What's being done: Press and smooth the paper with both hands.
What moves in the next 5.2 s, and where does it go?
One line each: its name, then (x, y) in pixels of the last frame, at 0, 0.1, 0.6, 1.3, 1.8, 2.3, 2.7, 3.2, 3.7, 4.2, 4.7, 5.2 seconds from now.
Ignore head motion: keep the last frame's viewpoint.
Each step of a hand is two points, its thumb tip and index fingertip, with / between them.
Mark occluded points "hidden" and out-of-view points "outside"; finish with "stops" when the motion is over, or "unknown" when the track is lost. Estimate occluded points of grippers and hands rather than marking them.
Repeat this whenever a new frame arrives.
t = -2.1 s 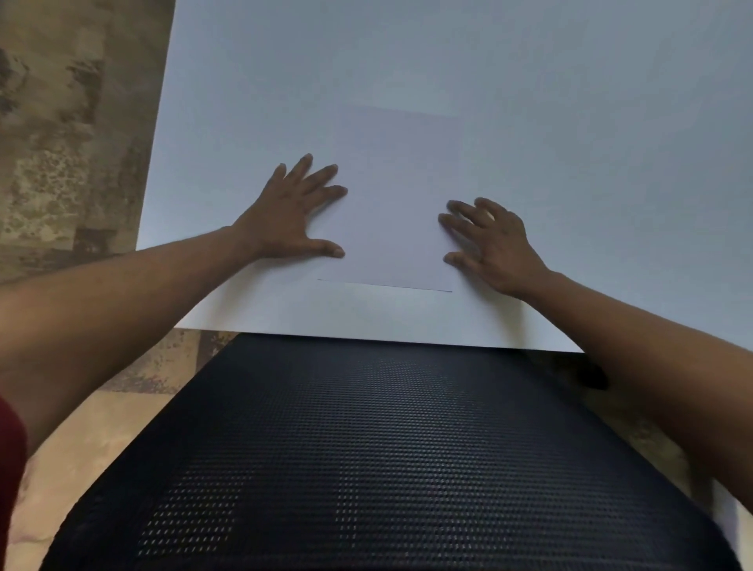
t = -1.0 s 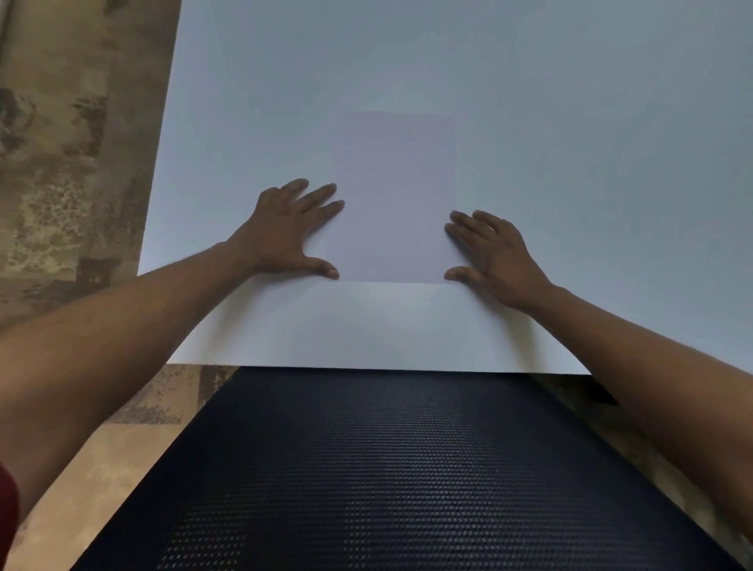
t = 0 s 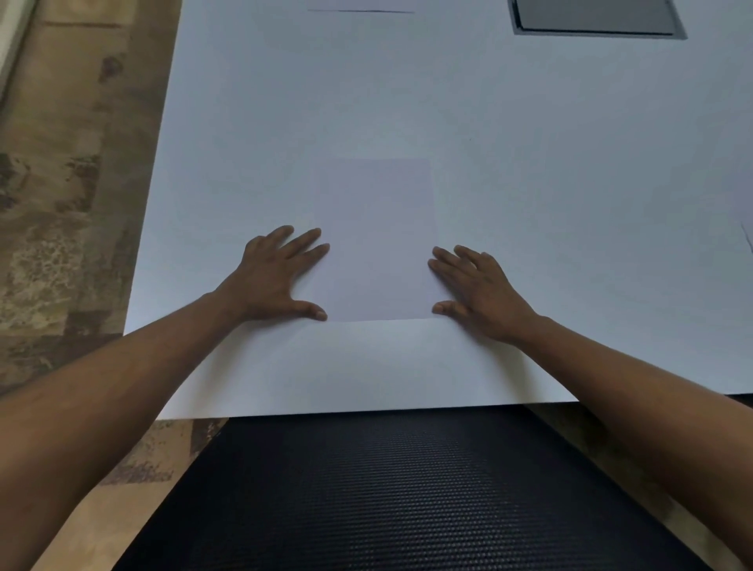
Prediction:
left hand: (330, 312)/(325, 242) (331, 312)/(326, 242) (330, 312)/(326, 241) (330, 291)/(322, 223) (300, 212)/(279, 129) (319, 187)/outside unknown
right hand: (434, 303)/(436, 262) (435, 303)/(435, 262) (435, 303)/(435, 262) (438, 286)/(437, 245) (485, 212)/(495, 153) (510, 163)/(563, 4) unknown

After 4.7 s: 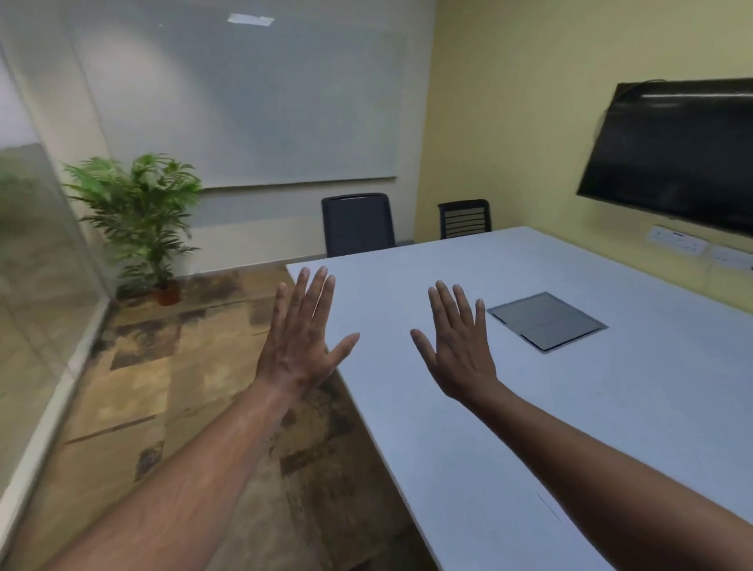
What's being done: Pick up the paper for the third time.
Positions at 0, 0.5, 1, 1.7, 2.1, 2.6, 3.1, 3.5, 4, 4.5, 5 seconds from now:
left hand: (352, 333)/(327, 276) (375, 280)/(370, 237) (410, 267)/(412, 236) (439, 275)/(450, 254) (454, 280)/(467, 261) (436, 331)/(449, 331) (423, 343)/(449, 339) stops
right hand: (417, 329)/(434, 292) (416, 284)/(441, 259) (439, 271)/(461, 257) (456, 286)/(480, 278) (467, 290)/(492, 283) (461, 354)/(477, 355) (471, 347)/(497, 355) (476, 354)/(497, 352) (469, 353)/(489, 350) (465, 349)/(482, 349) (465, 351)/(474, 363)

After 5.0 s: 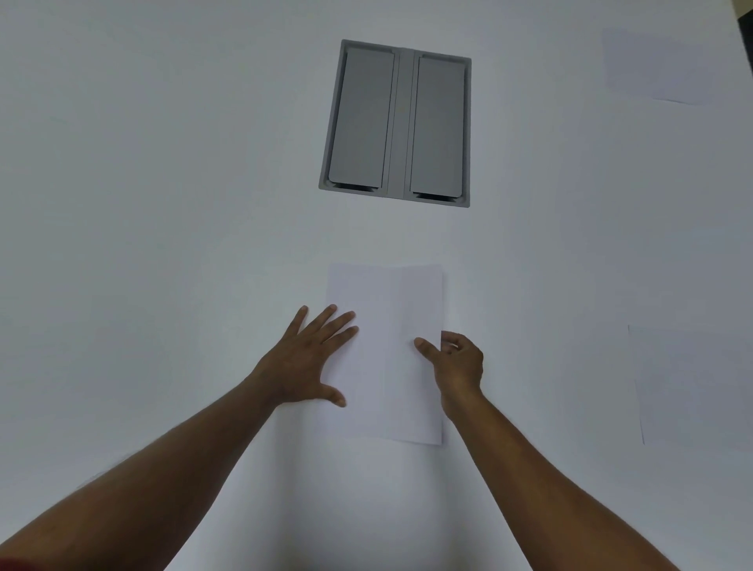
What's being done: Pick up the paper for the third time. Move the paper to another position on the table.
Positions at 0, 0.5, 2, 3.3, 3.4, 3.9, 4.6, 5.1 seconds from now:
white paper sheet: (385, 351) (392, 348) outside outside outside outside outside outside
left hand: (349, 400)/(351, 323) (328, 299)/(305, 280) outside unknown
right hand: (415, 339)/(436, 337) (438, 341)/(446, 328) outside outside outside unknown

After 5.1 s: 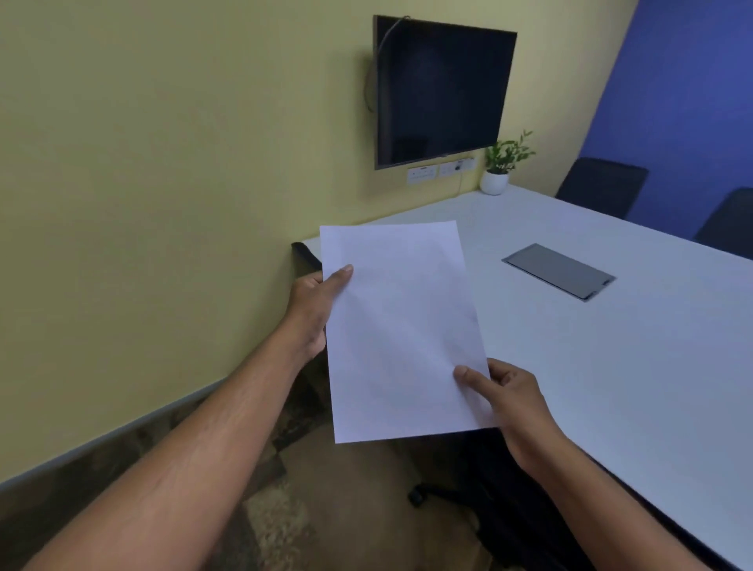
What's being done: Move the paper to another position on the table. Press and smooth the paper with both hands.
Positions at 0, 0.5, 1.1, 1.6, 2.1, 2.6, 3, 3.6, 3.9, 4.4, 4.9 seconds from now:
white paper sheet: (402, 330) (376, 284) (399, 247) (397, 238) (390, 230) (405, 238) (406, 256) (399, 268) stops
left hand: (351, 272)/(355, 282) (346, 243)/(351, 251) (382, 219)/(385, 227) (393, 216)/(395, 223) (393, 213)/(394, 220) (390, 233)/(396, 234) (385, 257)/(392, 253) (381, 264)/(388, 259) (380, 269)/(388, 261) (378, 267)/(393, 262) (379, 269)/(402, 262)
right hand: (458, 368)/(454, 366) (415, 316)/(415, 317) (422, 270)/(423, 271) (412, 260)/(414, 261) (395, 250)/(396, 252) (408, 257)/(409, 258) (407, 272)/(408, 272) (396, 288)/(404, 292) (396, 290)/(408, 294) (396, 286)/(413, 287) (389, 284)/(410, 285)

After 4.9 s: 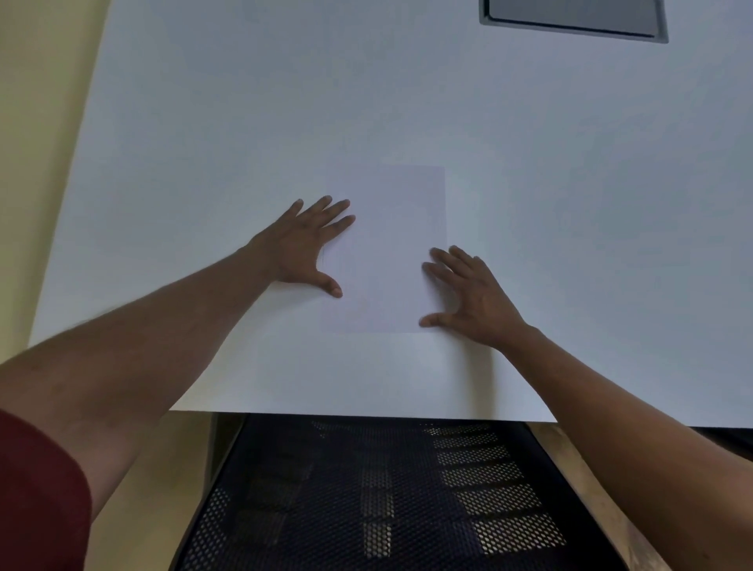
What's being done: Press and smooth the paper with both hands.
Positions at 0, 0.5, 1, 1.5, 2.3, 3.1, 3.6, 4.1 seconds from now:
left hand: (349, 294)/(351, 210) (351, 289)/(349, 207) (343, 297)/(341, 212) (343, 299)/(341, 214) (343, 299)/(340, 217) (342, 302)/(342, 213) (380, 264)/(360, 172) (448, 195)/(402, 66)
right hand: (419, 318)/(429, 263) (419, 314)/(429, 258) (423, 309)/(433, 254) (425, 307)/(433, 255) (425, 308)/(432, 256) (423, 308)/(432, 255) (448, 251)/(462, 203) (558, 174)/(590, 90)

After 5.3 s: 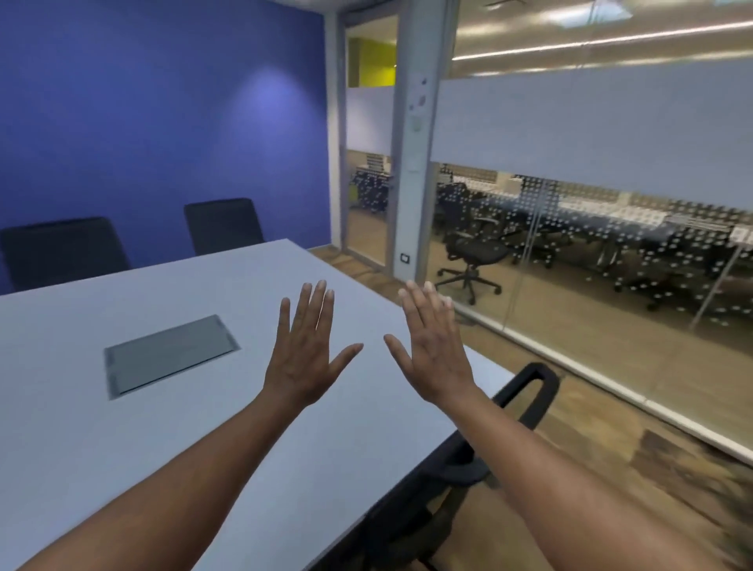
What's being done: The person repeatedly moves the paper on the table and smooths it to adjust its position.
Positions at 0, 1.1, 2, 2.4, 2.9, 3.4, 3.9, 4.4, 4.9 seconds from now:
left hand: (356, 343)/(324, 293) (519, 269)/(496, 238) (521, 237)/(501, 216) (502, 224)/(484, 207) (460, 210)/(443, 196) (412, 217)/(396, 205) (376, 233)/(362, 226) (331, 251)/(315, 248) (312, 269)/(297, 272)
right hand: (391, 335)/(406, 293) (547, 266)/(553, 239) (536, 227)/(534, 209) (513, 214)/(510, 197) (465, 203)/(460, 188) (418, 203)/(405, 194) (378, 222)/(361, 212) (329, 238)/(311, 231) (297, 259)/(278, 260)

